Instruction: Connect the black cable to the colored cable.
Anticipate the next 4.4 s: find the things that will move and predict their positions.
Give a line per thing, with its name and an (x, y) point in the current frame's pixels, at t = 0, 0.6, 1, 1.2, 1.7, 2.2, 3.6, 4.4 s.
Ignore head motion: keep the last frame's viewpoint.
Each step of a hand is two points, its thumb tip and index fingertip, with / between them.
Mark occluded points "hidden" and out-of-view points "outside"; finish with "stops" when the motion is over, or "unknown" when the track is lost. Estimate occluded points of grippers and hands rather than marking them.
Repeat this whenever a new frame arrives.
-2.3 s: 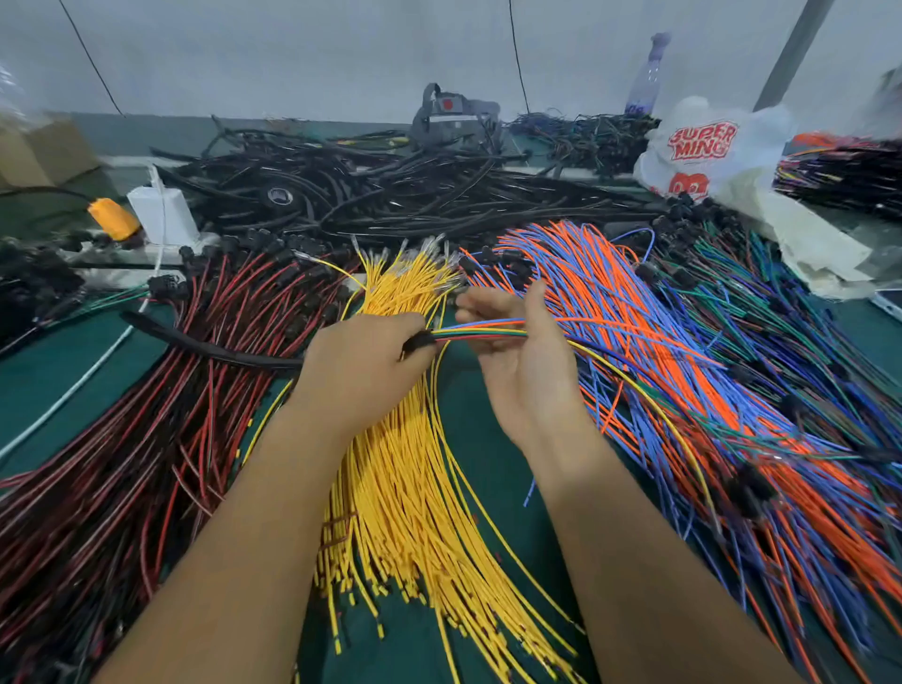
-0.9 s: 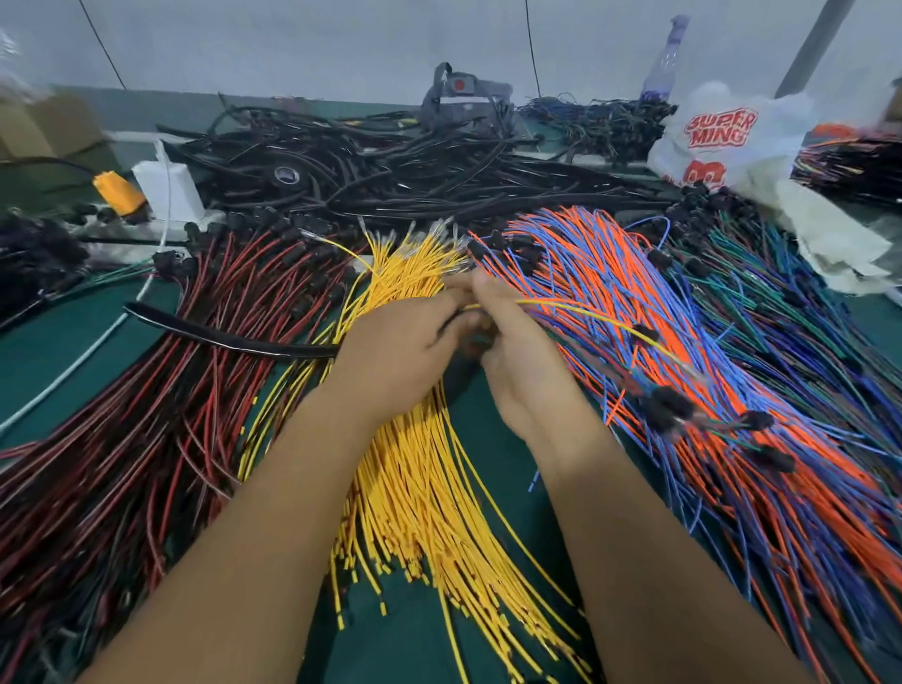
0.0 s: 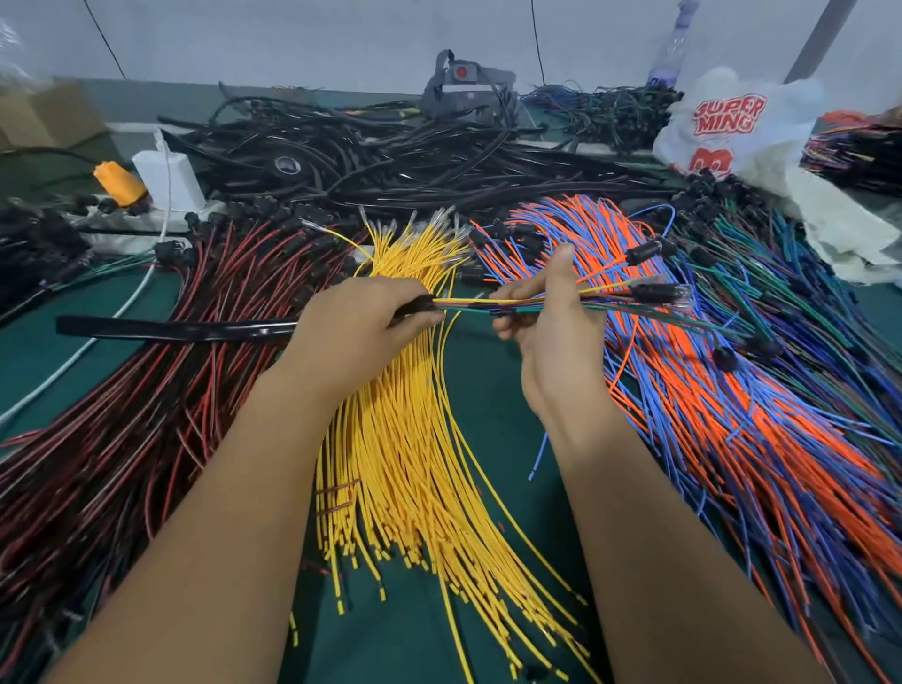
black cable sleeve: (247, 331) (272, 332) (294, 326) (298, 303) (290, 334) (281, 331) (252, 339) (253, 329)
multicolored wire bundle with black connectors: (458, 305) (472, 308) (491, 310) (491, 307) (473, 301) (466, 293) (449, 294) (443, 313)
left hand: (437, 307)/(419, 319) (465, 314)/(445, 319) (491, 329)/(482, 315) (485, 321)/(481, 310) (473, 309)/(450, 324) (436, 299)/(413, 318) (422, 297)/(434, 285) (456, 331)/(452, 301)
right hand: (561, 245)/(518, 299) (529, 252)/(495, 299) (547, 252)/(492, 293) (539, 251)/(501, 298) (477, 266)/(474, 298) (501, 268)/(505, 269) (570, 256)/(542, 262) (522, 271)/(529, 267)

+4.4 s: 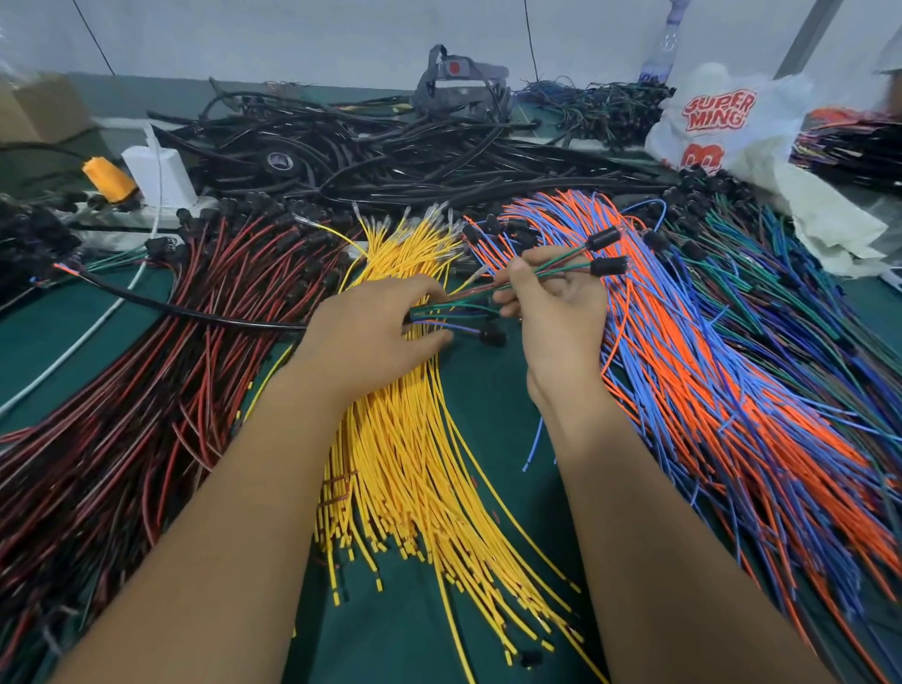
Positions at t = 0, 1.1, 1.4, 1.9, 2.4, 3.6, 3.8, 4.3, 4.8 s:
black cable sleeve: (247, 324) (243, 326) (242, 329) (245, 326) (238, 321) (264, 326) (272, 342) stops
multicolored wire bundle with black connectors: (437, 307) (454, 282) (461, 299) (458, 290) (460, 293) (457, 301) (452, 288) (452, 292) (452, 296)
left hand: (450, 326)/(446, 295) (447, 277)/(455, 286) (458, 297)/(464, 295) (452, 284)/(468, 283) (455, 295)/(466, 275) (454, 302)/(434, 308) (457, 293)/(431, 312) (454, 296)/(431, 329) (457, 302)/(434, 329)
right hand: (516, 265)/(522, 261) (487, 252)/(460, 262) (482, 251)/(491, 261) (521, 252)/(484, 263) (493, 253)/(489, 263) (461, 278)/(471, 283) (494, 248)/(487, 255) (484, 261)/(484, 258) (479, 274)/(478, 275)

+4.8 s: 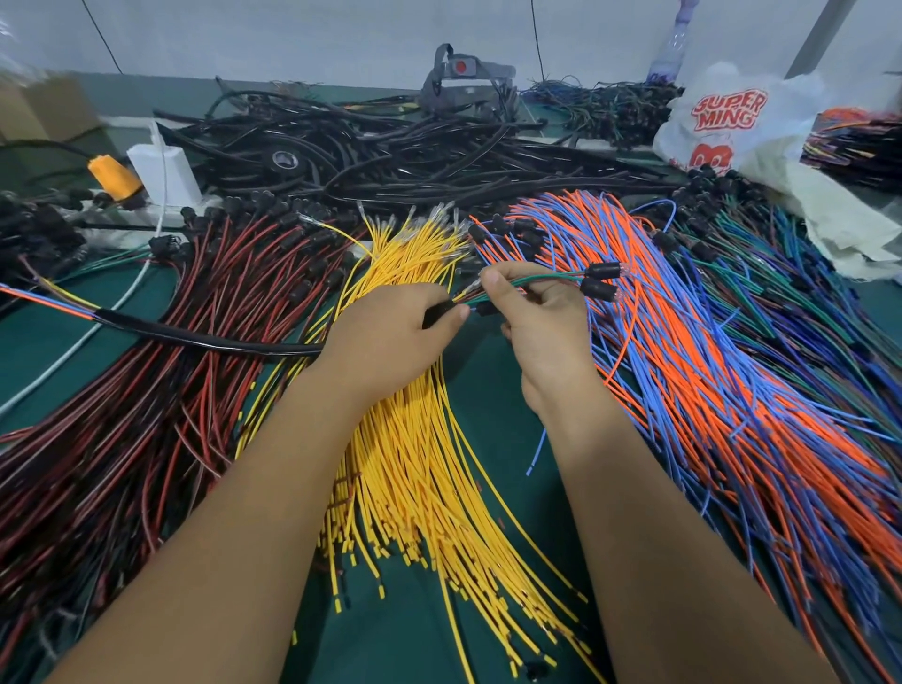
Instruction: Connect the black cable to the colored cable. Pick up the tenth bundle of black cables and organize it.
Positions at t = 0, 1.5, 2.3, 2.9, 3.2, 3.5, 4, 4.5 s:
black cable sleeve: (275, 350) (282, 316) (272, 314) (271, 318) (301, 217) outside outside hidden
multicolored wire bundle with black connectors: (458, 298) (466, 281) (461, 282) (447, 283) (327, 209) outside outside hidden
left hand: (462, 303)/(439, 331) (457, 288)/(459, 257) (443, 293)/(457, 266) (429, 290)/(440, 275) (319, 223)/(315, 227) outside outside (387, 244)/(394, 209)
right hand: (485, 275)/(484, 276) (514, 250)/(505, 240) (504, 285)/(486, 253) (497, 279)/(485, 252) (492, 176)/(486, 158) (209, 215)/(210, 200) (449, 287)/(428, 287) (459, 313)/(438, 317)

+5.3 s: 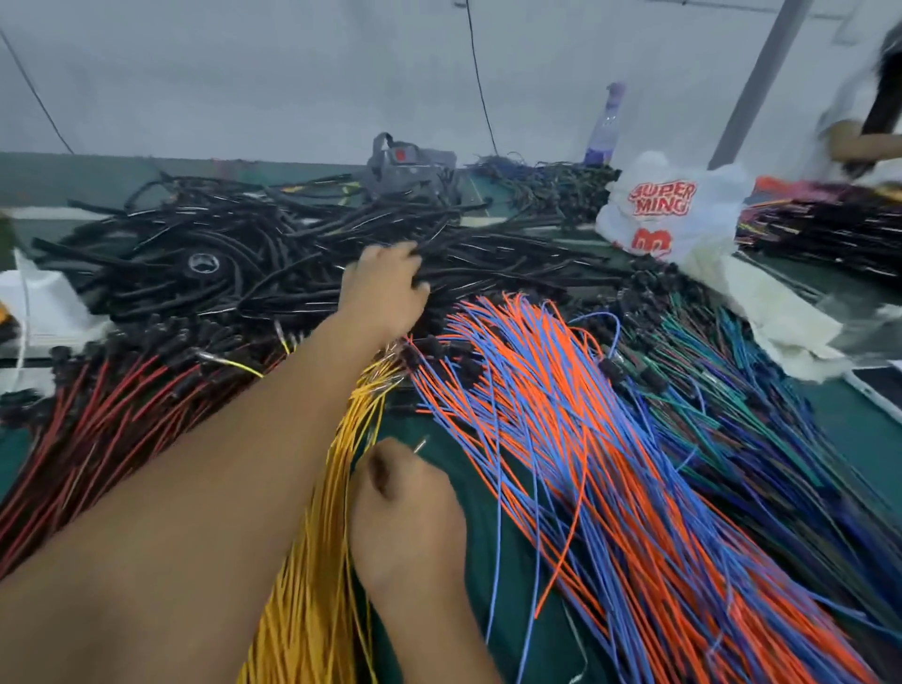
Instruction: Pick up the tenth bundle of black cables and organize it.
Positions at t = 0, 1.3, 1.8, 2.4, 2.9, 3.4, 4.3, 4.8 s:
red and black wire with connector: hidden (102, 635) (119, 627) outside outside outside (261, 621) (347, 640)
yellow wire with clear terminal: hidden hidden hidden (380, 648) (375, 646) (394, 671) (261, 665) (338, 646)
left hand: (425, 278)/(417, 257) (149, 430)/(152, 441) (380, 448)/(382, 446) (254, 472)/(233, 494) (399, 450)/(382, 458) (421, 420)/(465, 413) (322, 389)/(345, 407) (369, 415)/(397, 417)
right hand: (366, 455)/(378, 482) (352, 500)/(342, 510) (399, 456)/(353, 474) (497, 427)/(475, 443) (488, 435)/(465, 474) (437, 448)/(397, 480) (347, 546)/(353, 573) (454, 438)/(467, 421)

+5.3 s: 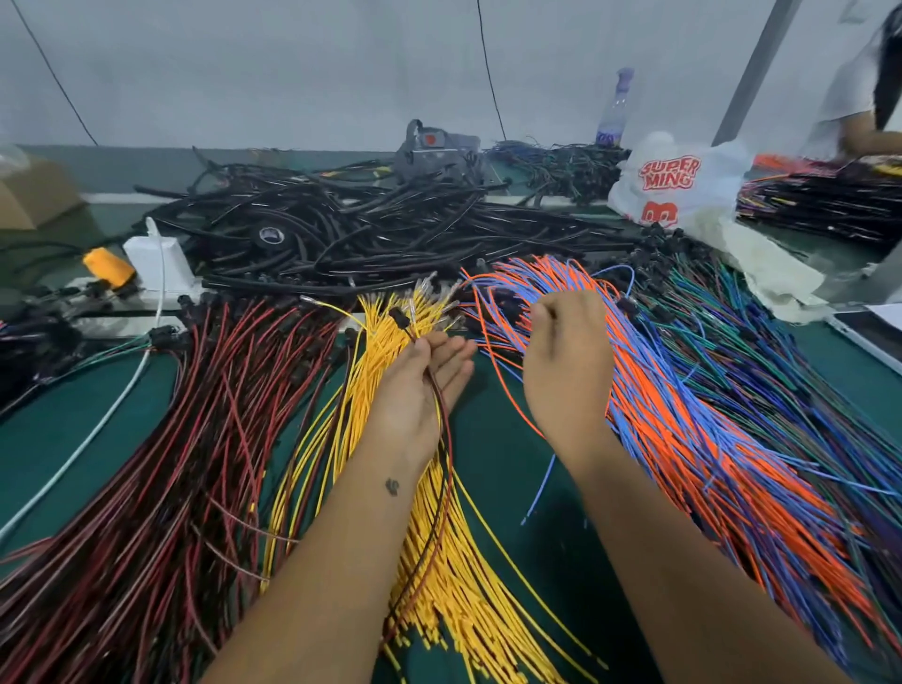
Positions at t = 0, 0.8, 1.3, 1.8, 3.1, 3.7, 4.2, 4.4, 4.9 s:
red and black wire with connector: (445, 494) (438, 511) (437, 504) (441, 502) (436, 517) (435, 520) (428, 503) (427, 499) (386, 445)
yellow wire with clear terminal: (444, 472) (438, 492) (436, 478) (437, 469) (440, 491) (438, 494) (434, 475) (433, 479) (387, 406)
orange and blue wire with connector: (486, 331) (482, 474) (466, 496) (470, 487) (471, 472) (468, 475) (471, 464) (468, 475) (451, 434)
orange and blue wire with connector: (500, 353) (489, 467) (475, 475) (484, 433) hidden hidden hidden hidden hidden
left hand: (423, 338)/(449, 336) (456, 341)/(464, 352) (432, 337)/(458, 329) (417, 330)/(441, 338) (470, 343)/(493, 358) (469, 342)/(490, 363) (457, 341)/(483, 355) (466, 346)/(480, 371) (420, 268)/(444, 277)
right hand: (546, 307)/(537, 316) (454, 319)/(456, 341) (450, 352)/(441, 373) (498, 314)/(503, 283) (478, 300)/(480, 330) (463, 318)/(476, 347) (485, 312)/(485, 338) (475, 325)/(487, 356) (407, 375)/(411, 349)

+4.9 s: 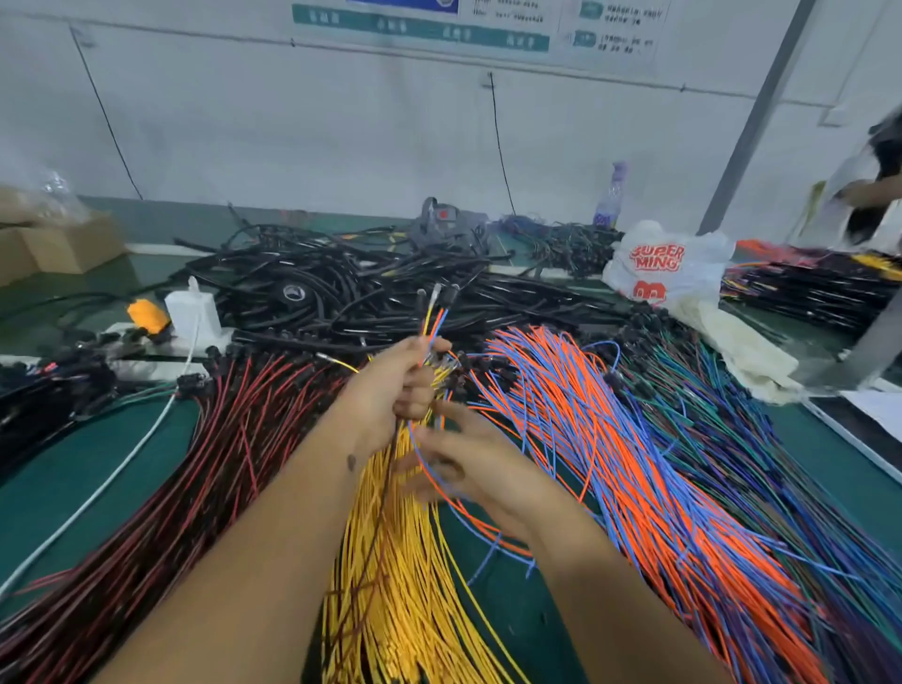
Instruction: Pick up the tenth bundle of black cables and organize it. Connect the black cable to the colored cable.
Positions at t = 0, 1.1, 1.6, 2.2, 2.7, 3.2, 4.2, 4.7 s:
red and black wire with connector: (383, 501) (425, 485) (519, 498) (522, 507) (520, 526) (473, 537) (489, 553) (415, 554)
yellow wire with clear terminal: (389, 465) (436, 466) (525, 500) (526, 508) (522, 520) (482, 517) (500, 534) (421, 531)
orange and blue wire with connector: (444, 494) (459, 513) (567, 545) (564, 552) (553, 540) (504, 532) (521, 552) (459, 533)
green and purple wires with connectors: hidden hidden (761, 519) (738, 470) (851, 450) (818, 483) (761, 473) (447, 564)
left hand: (426, 339)/(446, 349) (491, 346)/(503, 372) (541, 409)/(557, 434) (539, 411)/(558, 435) (539, 414)/(558, 434) (486, 396)/(503, 413) (507, 421)/(529, 436) (434, 400)/(457, 407)
right hand: (408, 436)/(413, 411) (513, 457)/(510, 478) (680, 429)/(685, 429) (757, 378)/(745, 391) (835, 302)/(801, 314) (703, 393)/(710, 388) (710, 327)/(704, 353) (489, 393)/(472, 374)

